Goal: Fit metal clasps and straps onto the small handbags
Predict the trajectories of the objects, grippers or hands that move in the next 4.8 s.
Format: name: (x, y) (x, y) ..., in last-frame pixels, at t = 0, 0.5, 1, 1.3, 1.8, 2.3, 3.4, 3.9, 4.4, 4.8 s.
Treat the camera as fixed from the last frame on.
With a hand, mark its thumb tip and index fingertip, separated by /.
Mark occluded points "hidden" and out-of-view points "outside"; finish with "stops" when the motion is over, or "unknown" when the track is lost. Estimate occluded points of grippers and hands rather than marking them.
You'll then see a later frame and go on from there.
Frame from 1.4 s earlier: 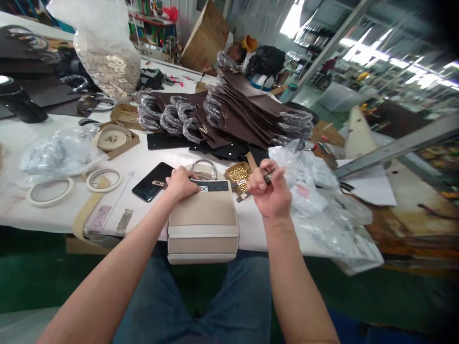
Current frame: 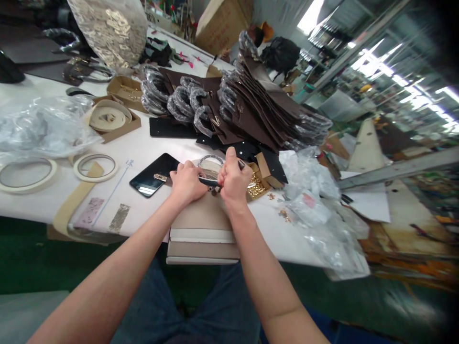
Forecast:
flat metal hand tool: (232, 172) (239, 169) (226, 173) (231, 166) (217, 165) (228, 179) (224, 174) (235, 175) (218, 175) (219, 163)
right hand: (231, 146)/(229, 171) (233, 136)/(233, 162) (225, 148)/(222, 172) (237, 133)/(234, 157) (213, 133)/(218, 150) (230, 159)/(220, 179) (223, 143)/(221, 167) (250, 146)/(240, 173) (220, 153)/(215, 177) (225, 127)/(225, 149)

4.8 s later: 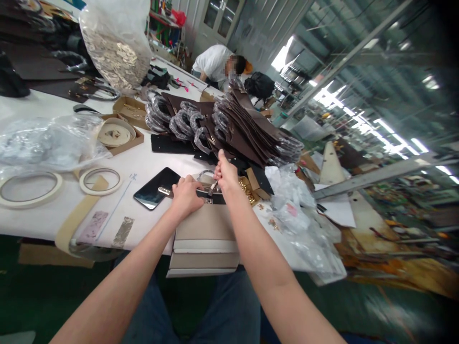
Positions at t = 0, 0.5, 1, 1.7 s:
flat metal hand tool: (219, 178) (213, 184) (225, 186) (265, 214)
right hand: (223, 147)/(223, 166) (207, 151)/(213, 169) (226, 169)/(221, 191) (253, 176)/(253, 197)

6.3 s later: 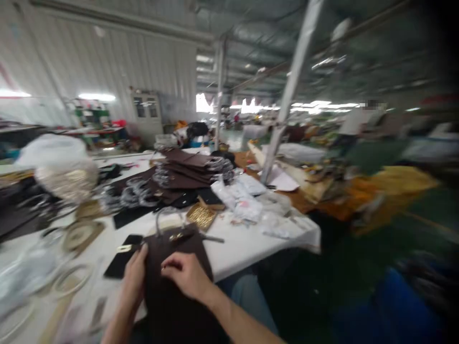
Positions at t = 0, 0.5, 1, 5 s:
brown handbag panel with beige lining and handles: (179, 291) (170, 299) (161, 301) (167, 299)
left hand: (156, 240)/(159, 246) (147, 256)/(151, 256) (154, 251)/(150, 254) (133, 265)/(132, 265)
right hand: (159, 277)/(158, 272) (159, 250)/(159, 250) (158, 240)/(150, 235) (275, 239)/(268, 230)

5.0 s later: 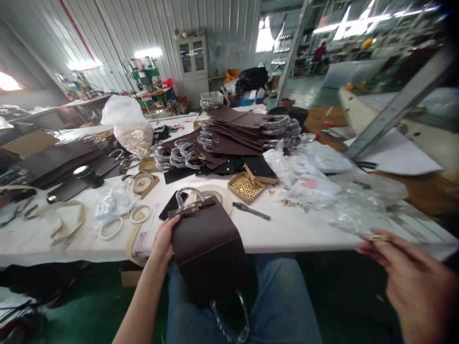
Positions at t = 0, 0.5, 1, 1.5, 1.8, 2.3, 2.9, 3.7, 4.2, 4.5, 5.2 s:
brown handbag panel with beige lining and handles: (209, 250) (196, 250) (210, 255) (215, 250) (214, 251) (216, 254) (216, 253) (219, 260) (215, 263) (218, 264) (230, 268)
left hand: (182, 216)/(182, 215) (178, 216)/(177, 208) (186, 218)/(186, 215) (194, 217)/(192, 213) (193, 217)/(191, 212) (197, 220)/(196, 217) (198, 225)/(196, 218) (198, 233)/(196, 223) (193, 232)/(195, 220) (196, 235)/(197, 222) (206, 242)/(205, 230)
right hand: (374, 243)/(360, 226) (209, 229)/(199, 210) (221, 199)/(217, 198) (226, 205)/(223, 204) (227, 205)/(225, 205) (228, 210)/(225, 210) (233, 211)/(243, 199) (236, 217)/(240, 217) (240, 221)/(241, 212) (242, 218)/(243, 210) (196, 275)/(214, 234)

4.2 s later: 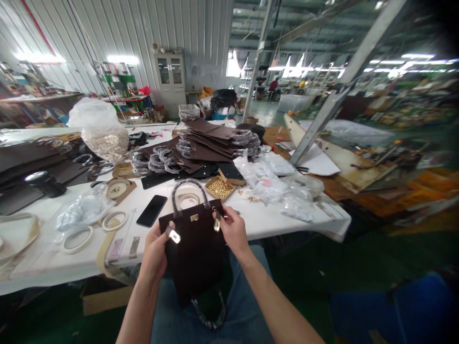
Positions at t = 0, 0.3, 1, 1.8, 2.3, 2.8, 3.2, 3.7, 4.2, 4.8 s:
brown handbag panel with beige lining and handles: (195, 250) (198, 250) (207, 249) (216, 242) (245, 298) (202, 277) (189, 225) (191, 238) (192, 235) (195, 235)
left hand: (176, 223)/(176, 215) (178, 225)/(178, 217) (188, 230)/(185, 223) (196, 296)/(208, 232) (102, 243)/(151, 178) (154, 219)/(154, 231) (156, 202)/(159, 208) (167, 212)/(164, 216) (175, 211)/(173, 200) (197, 216)/(197, 206)
right hand: (215, 213)/(216, 206) (217, 210)/(217, 205) (179, 259)/(194, 222) (202, 263)/(210, 233) (310, 271)/(330, 245) (207, 199)/(208, 190) (206, 186)/(205, 177) (203, 204)/(203, 203) (204, 204)/(203, 198) (215, 202)/(219, 195)

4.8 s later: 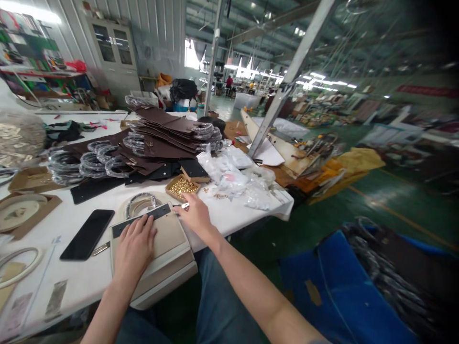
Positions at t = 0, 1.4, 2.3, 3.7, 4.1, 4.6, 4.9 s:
brown handbag panel with beige lining and handles: (154, 253) (153, 254) (153, 253) (147, 253) (146, 245) (145, 249) (145, 249)
left hand: (155, 229)/(154, 215) (153, 234)/(151, 219) (151, 237)/(150, 220) (117, 231)/(118, 237) (119, 229)/(122, 238) (115, 230)/(122, 235) (116, 233)/(118, 236)
right hand: (177, 207)/(182, 197) (226, 197)/(223, 195) (159, 214)/(153, 216) (118, 238)/(116, 231) (120, 237)/(117, 229) (119, 235)/(118, 227) (117, 238)/(115, 229)

